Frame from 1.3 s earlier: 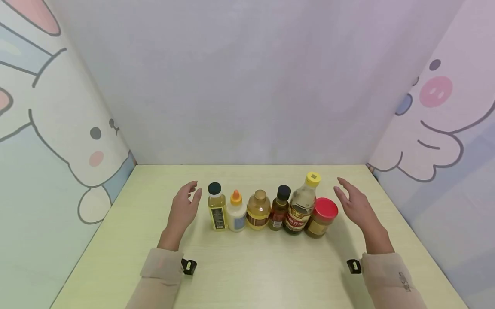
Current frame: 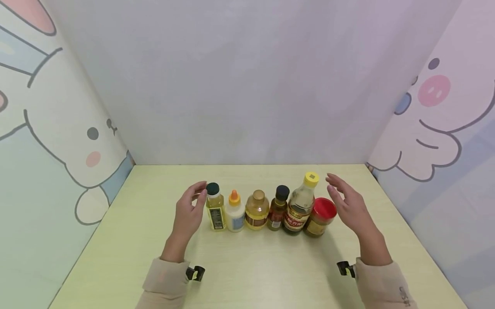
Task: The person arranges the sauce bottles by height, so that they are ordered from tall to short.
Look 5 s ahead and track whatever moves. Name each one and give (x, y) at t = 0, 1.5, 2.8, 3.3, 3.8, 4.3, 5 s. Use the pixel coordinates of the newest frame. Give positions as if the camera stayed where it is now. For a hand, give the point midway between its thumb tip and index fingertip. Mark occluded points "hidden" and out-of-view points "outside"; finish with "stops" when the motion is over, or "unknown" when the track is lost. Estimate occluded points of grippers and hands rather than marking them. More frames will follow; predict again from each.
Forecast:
tall yellow-capped vinegar bottle: (300, 206) (300, 206) (300, 206) (300, 206) (300, 203) (299, 197) (297, 190)
left hand: (204, 188) (213, 189) stops
right hand: (330, 182) (313, 179) (310, 179) (310, 178) (312, 172) (310, 166) (305, 157)

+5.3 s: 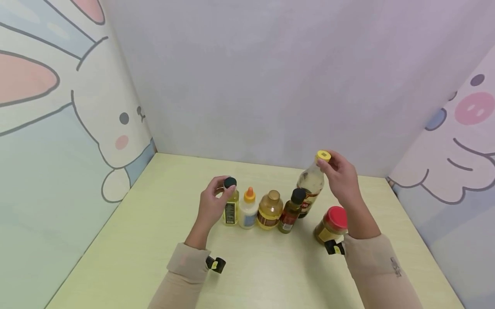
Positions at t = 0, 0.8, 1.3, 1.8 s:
tall yellow-capped vinegar bottle: (310, 186) (300, 174) (292, 169) hidden
right hand: (321, 156) (309, 144) (299, 138) unknown

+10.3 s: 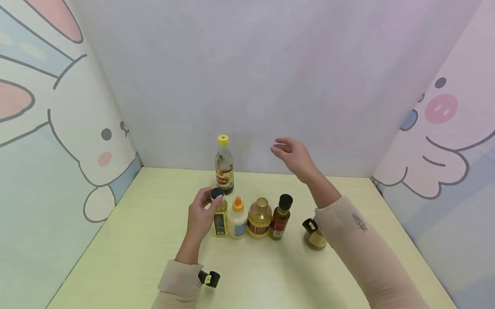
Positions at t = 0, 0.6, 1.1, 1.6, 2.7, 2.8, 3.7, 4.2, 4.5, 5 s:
square oil bottle with dark green cap: (220, 215) (220, 215) (220, 215) (220, 215) (220, 215) (220, 215) (219, 215) (220, 212) (221, 206) (225, 195)
left hand: (219, 194) (218, 194) (218, 194) (218, 194) (218, 194) (218, 194) (219, 195) (219, 189) (221, 183) (226, 174)
right hand: (274, 144) (284, 159) (286, 171) (285, 188) (284, 203) stops

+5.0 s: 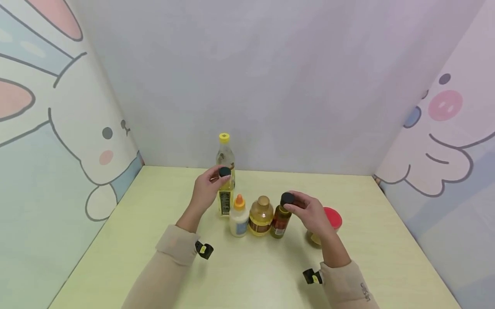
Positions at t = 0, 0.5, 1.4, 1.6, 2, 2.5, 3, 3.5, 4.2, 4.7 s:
square oil bottle with dark green cap: (226, 194) (230, 183) (241, 177) (243, 175) (243, 171) stops
left hand: (227, 173) (231, 162) (241, 153) (242, 152) (244, 148) (244, 148) (243, 147) (241, 148) (238, 156) (236, 166)

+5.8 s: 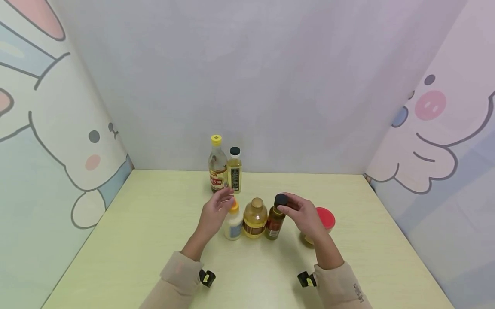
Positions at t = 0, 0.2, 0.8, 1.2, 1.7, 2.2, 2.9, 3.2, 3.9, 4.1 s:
small black-capped bottle with red label: (275, 218) (275, 218) (275, 218) (275, 218) (275, 218) (276, 217) (277, 210) (276, 206) (273, 196) (272, 194)
left hand: (232, 195) (234, 200) (235, 203) stops

